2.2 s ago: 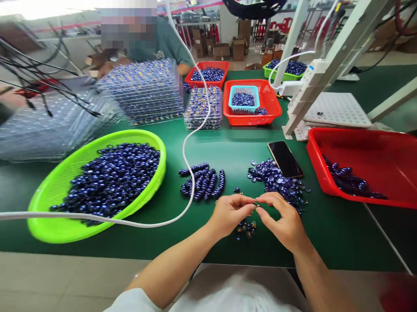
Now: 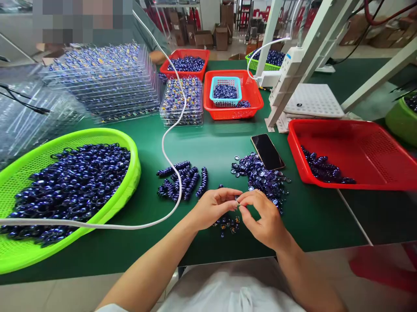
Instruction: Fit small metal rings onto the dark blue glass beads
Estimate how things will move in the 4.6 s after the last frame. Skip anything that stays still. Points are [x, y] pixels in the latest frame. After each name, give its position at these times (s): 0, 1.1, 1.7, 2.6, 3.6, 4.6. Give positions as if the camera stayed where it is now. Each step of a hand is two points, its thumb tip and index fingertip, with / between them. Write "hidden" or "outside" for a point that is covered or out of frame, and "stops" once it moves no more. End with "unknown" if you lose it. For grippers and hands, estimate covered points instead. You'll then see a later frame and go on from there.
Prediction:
right hand: [245, 208]/[242, 209] [241, 203]/[246, 207] [245, 197]/[244, 201] [239, 209]/[235, 206] [243, 198]/[245, 202] [244, 206]/[241, 206]

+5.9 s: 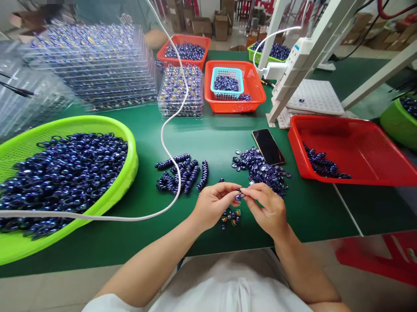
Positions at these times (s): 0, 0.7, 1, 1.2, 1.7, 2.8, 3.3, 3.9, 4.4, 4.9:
dark blue bead: [238, 198] [242, 198] [245, 199] [245, 199] [245, 201] [238, 194] [235, 189] [239, 192] [248, 194] [247, 199]
left hand: [241, 194]/[242, 189] [242, 196]/[244, 191] [241, 196]/[245, 191] [242, 197]/[245, 193] [243, 197]/[244, 194] [241, 192]/[240, 187] [237, 187]/[235, 184] [240, 190]/[240, 185] [243, 197]/[246, 190] [242, 196]/[249, 193]
right hand: [247, 197]/[241, 192] [249, 194]/[244, 192] [250, 193]/[246, 195] [248, 194]/[245, 196] [258, 193]/[253, 194] [251, 193]/[244, 189] [246, 193]/[240, 188] [245, 193]/[244, 190] [247, 194]/[246, 189] [247, 195]/[244, 193]

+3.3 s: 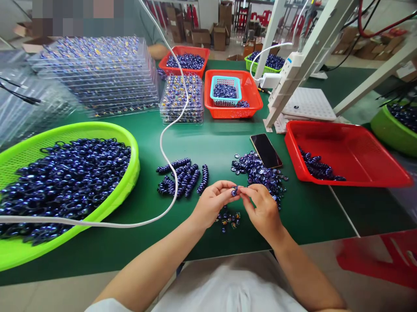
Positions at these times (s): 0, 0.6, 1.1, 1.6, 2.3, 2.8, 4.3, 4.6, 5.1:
dark blue bead: [235, 192] [239, 195] [247, 197] [246, 201] [242, 200] [244, 202] hidden hidden hidden
left hand: [237, 190]/[235, 187] [240, 193]/[239, 188] [243, 199]/[245, 192] [241, 199]/[248, 196] [244, 199]/[241, 201] [250, 214]/[251, 195] [158, 189]/[154, 175] [229, 214]/[233, 199] [242, 200]/[243, 196]
right hand: [245, 196]/[239, 190] [244, 196]/[243, 193] [246, 197]/[245, 191] [246, 198]/[243, 196] [243, 202]/[241, 196] [243, 205]/[241, 204] [239, 215]/[236, 215] [243, 202]/[239, 203] [249, 202]/[247, 200]

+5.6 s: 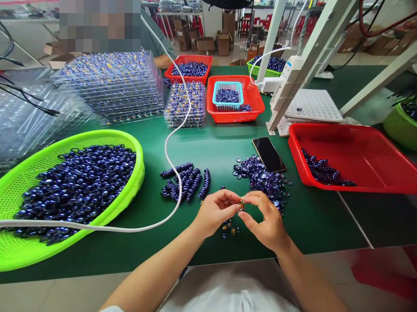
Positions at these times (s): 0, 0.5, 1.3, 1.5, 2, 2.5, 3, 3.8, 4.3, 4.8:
small metal ring: hidden hidden [244, 209] [242, 210] [241, 212] [239, 213] [233, 279] [243, 219] [241, 212] [241, 211]
dark blue bead: hidden hidden hidden hidden hidden hidden [202, 205] [222, 199] [236, 194] [237, 195]
left hand: [242, 207]/[239, 201] [239, 211]/[243, 202] [211, 204]/[218, 196] [198, 199]/[201, 193] [199, 195]/[201, 193] [196, 191]/[197, 187] [202, 210]/[204, 202] [225, 203]/[221, 194] [239, 198]/[234, 186] [240, 200]/[240, 191]
right hand: [245, 212]/[243, 202] [242, 208]/[241, 209] [248, 208]/[243, 208] [248, 208]/[243, 209] [245, 210]/[242, 212] [245, 211]/[241, 214] [239, 269]/[236, 280] [246, 217]/[243, 221] [247, 214]/[242, 212] [247, 213]/[242, 210]

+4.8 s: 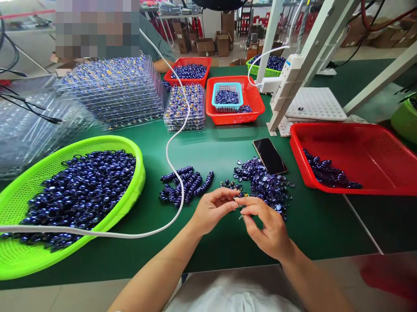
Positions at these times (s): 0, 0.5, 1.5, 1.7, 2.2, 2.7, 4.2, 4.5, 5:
small metal ring: [241, 217] [243, 210] [235, 216] [246, 205] [246, 205] [245, 205] hidden hidden hidden
dark blue bead: [237, 200] [241, 204] [234, 196] [238, 197] [243, 205] [242, 205] [242, 209] stops
left hand: [240, 205]/[240, 195] [240, 205]/[242, 201] [235, 199]/[234, 190] [239, 203]/[236, 194] [246, 213]/[243, 203] [243, 212]/[242, 202] [243, 214]/[243, 208] [243, 212]/[244, 205] [238, 204]/[237, 202]
right hand: [247, 218]/[242, 216] [249, 211]/[245, 208] [241, 217]/[234, 215] [250, 207]/[245, 205] [249, 204]/[249, 206] [247, 205]/[247, 207] [244, 207]/[247, 211] [242, 205]/[248, 209] [245, 211]/[244, 207]

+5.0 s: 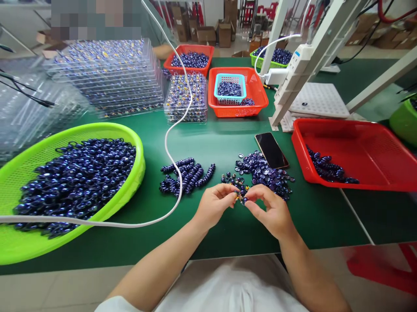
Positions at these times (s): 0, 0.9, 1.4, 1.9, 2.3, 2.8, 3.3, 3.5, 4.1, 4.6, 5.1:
left hand: [241, 195]/[240, 193] [245, 200]/[245, 193] [241, 196]/[242, 196] [242, 196]/[242, 193] [244, 201]/[247, 196] [243, 201]/[246, 198] [244, 201]/[248, 196] [244, 202]/[249, 198] [243, 197]/[243, 194] [241, 194]/[241, 191] [243, 199]/[245, 196]
right hand: [247, 202]/[247, 198] [247, 195]/[249, 198] [248, 206]/[238, 204] [249, 206]/[243, 203] [251, 202]/[245, 197] [251, 201]/[246, 197] [251, 199]/[248, 200] [251, 200]/[248, 201] [275, 194]/[270, 192] [255, 189]/[253, 191] [254, 194]/[251, 194]

